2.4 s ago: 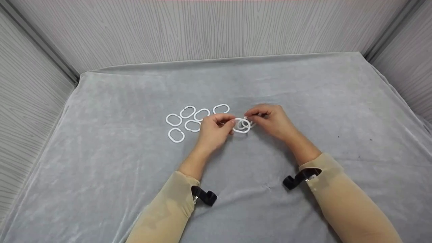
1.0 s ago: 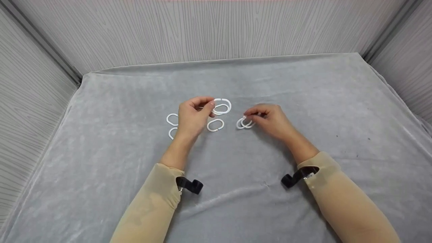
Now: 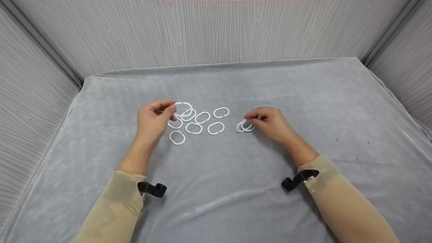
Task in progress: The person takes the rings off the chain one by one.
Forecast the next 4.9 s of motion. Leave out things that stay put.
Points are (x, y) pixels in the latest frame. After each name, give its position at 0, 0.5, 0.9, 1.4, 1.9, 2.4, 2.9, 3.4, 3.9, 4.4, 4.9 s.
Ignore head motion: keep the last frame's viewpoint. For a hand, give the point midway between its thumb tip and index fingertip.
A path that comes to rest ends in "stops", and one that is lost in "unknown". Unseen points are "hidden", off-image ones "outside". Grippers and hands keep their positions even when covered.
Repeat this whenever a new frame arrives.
white plastic C-ring: (182, 109) (170, 114) (160, 120) (159, 125) (159, 128) stops
left hand: (173, 102) (161, 107) (152, 113) (151, 118) (152, 120) (151, 121) (150, 122) (155, 113) (195, 110) (222, 113) (231, 117)

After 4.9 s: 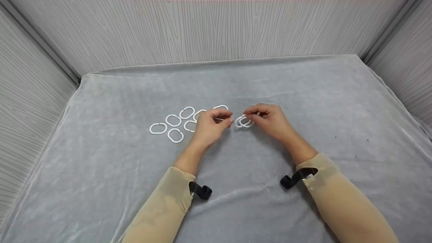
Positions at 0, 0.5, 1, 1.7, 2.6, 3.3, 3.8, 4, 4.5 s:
white plastic C-ring: (242, 122) (242, 121) (241, 121) (240, 122) (239, 122) (239, 119) (238, 117) (237, 115) (235, 113)
chain of white plastic rings: (246, 121) (246, 121) (245, 121) (244, 123) (243, 123) (241, 123) (239, 123) stops

